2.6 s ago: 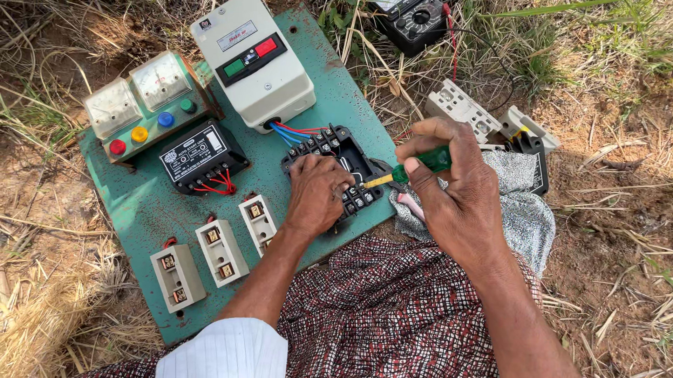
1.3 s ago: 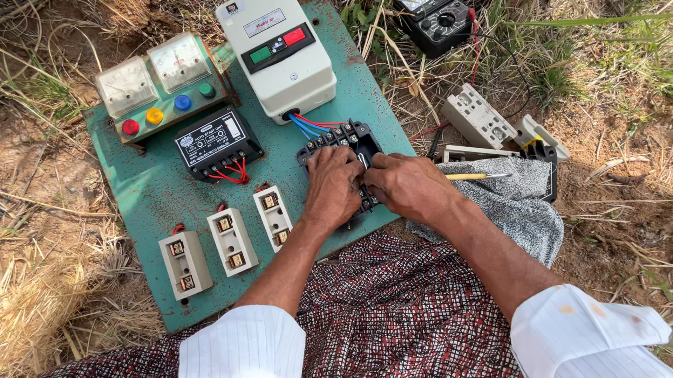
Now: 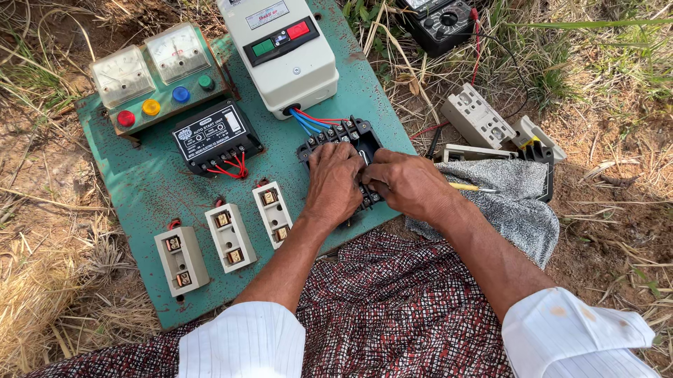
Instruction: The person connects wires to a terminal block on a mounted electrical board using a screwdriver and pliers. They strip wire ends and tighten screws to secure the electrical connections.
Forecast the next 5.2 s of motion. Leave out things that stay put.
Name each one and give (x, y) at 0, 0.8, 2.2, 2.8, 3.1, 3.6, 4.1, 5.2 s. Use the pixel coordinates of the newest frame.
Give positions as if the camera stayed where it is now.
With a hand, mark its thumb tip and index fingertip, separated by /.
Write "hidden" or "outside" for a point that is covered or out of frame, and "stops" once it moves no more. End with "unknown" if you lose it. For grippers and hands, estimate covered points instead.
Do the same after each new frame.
green-handled screwdriver with yellow shaft: (442, 185) (447, 185) (441, 191) (441, 191) (440, 191) (440, 191) (426, 185) (431, 182)
left hand: (353, 181)/(361, 173) (354, 178)/(362, 176) (352, 178)/(361, 172) (353, 179)/(361, 175) (356, 178)/(361, 177) (354, 182)/(364, 173) (362, 182)/(370, 178) (375, 181)/(376, 173)
right hand: (376, 187)/(367, 177) (373, 187)/(374, 176) (380, 191)/(367, 175) (379, 191)/(372, 177) (380, 193)/(370, 175) (381, 194)/(372, 178) (379, 189)/(380, 181) (380, 187)/(377, 176)

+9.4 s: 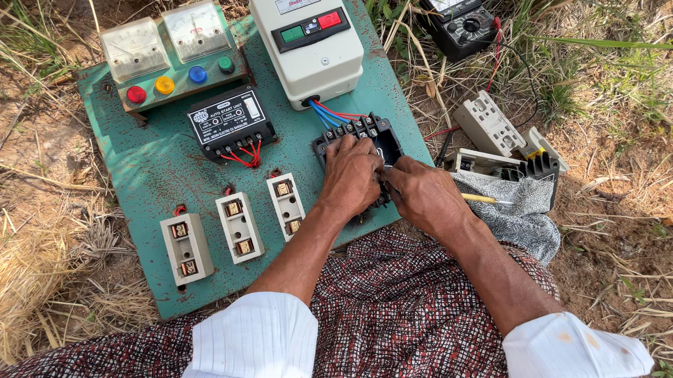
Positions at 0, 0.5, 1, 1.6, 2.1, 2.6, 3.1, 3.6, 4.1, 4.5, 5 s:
green-handled screwdriver with yellow shaft: (448, 194) (449, 194) (448, 193) (448, 193) (448, 193) (448, 194) (447, 196) (448, 195) (530, 168) (467, 151) (459, 150)
right hand: (395, 190)/(389, 175) (391, 189)/(388, 176) (391, 190)/(387, 176) (392, 190)/(386, 175) (391, 190)/(387, 176) (394, 190)/(386, 173) (396, 192)/(387, 175) (394, 191)/(385, 175) (643, 106)/(583, 135) (594, 110)/(517, 138) (490, 133)/(503, 97)

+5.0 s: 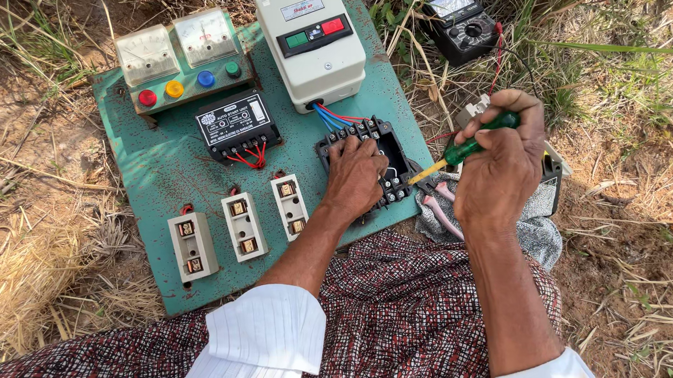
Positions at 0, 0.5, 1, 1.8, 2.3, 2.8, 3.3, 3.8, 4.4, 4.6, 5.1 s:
green-handled screwdriver with yellow shaft: (459, 153) (461, 154) (457, 158) (445, 160) (439, 165) (433, 169) (426, 176) (421, 172) (424, 170) (432, 169) (427, 166)
right hand: (489, 137)/(502, 101) (489, 143)/(514, 110) (485, 145)/(510, 113) (464, 148)/(483, 120) (428, 164)/(442, 127) (419, 173)/(428, 133) (428, 182)/(432, 139) (419, 175)/(424, 143) (424, 170)/(429, 126) (427, 162)/(438, 125) (409, 162)/(417, 122)

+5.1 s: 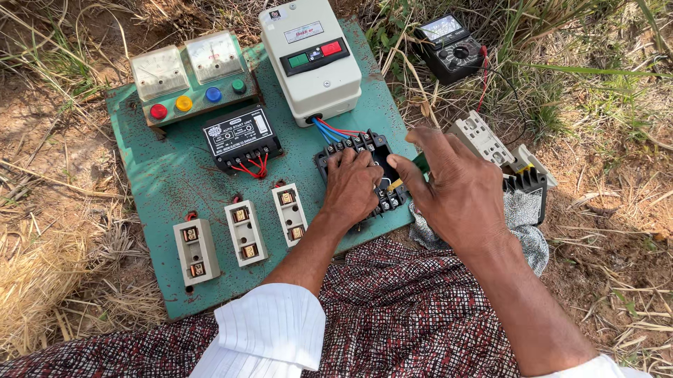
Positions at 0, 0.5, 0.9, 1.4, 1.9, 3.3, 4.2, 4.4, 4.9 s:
green-handled screwdriver with yellow shaft: (415, 170) (408, 179) (419, 173) (411, 175) (404, 178) (406, 160) (423, 176) (424, 174) (421, 171)
left hand: (367, 192)/(375, 186) (368, 193)/(375, 186) (366, 194)/(374, 188) (366, 194)/(373, 188) (367, 193)/(374, 187) (392, 188)/(392, 178) (398, 200)/(405, 188) (399, 193)/(406, 186) (402, 200)/(404, 188)
right hand: (400, 167)/(406, 131) (401, 182)/(401, 144) (412, 170)/(420, 139) (399, 184)/(399, 146) (405, 185)/(404, 150) (399, 157)/(401, 131) (443, 135)/(427, 177) (448, 122)/(432, 160) (439, 129)/(421, 165)

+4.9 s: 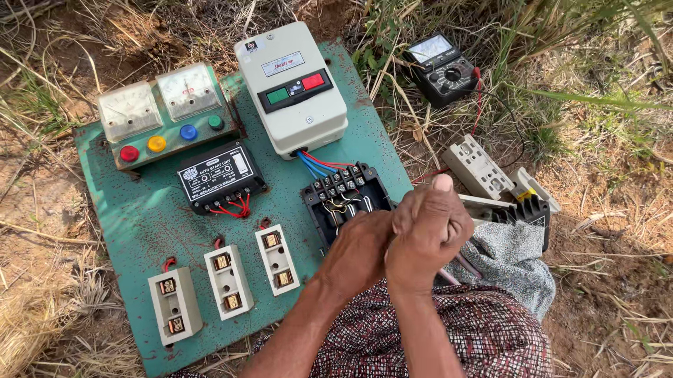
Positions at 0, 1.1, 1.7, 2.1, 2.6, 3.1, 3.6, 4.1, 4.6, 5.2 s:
green-handled screwdriver with yellow shaft: (415, 226) (414, 223) (409, 226) (415, 226) (419, 212) (426, 218) (416, 218) (430, 225) (398, 213) (394, 213)
left hand: (397, 245)/(399, 231) (392, 245)/(399, 231) (422, 231)/(417, 209) (451, 229)/(435, 214) (429, 222)/(415, 217) (437, 242)/(428, 235) (440, 225)/(429, 213) (432, 254)/(427, 243) (413, 215)/(411, 199) (415, 222)/(406, 212)
right hand: (434, 182)/(415, 217) (417, 195)/(430, 229) (416, 185)/(409, 212) (409, 246)/(425, 251) (447, 164)/(430, 213) (424, 187)/(422, 230) (413, 186)/(428, 216) (431, 190)/(424, 226) (384, 172)/(389, 209) (365, 188)/(397, 218)

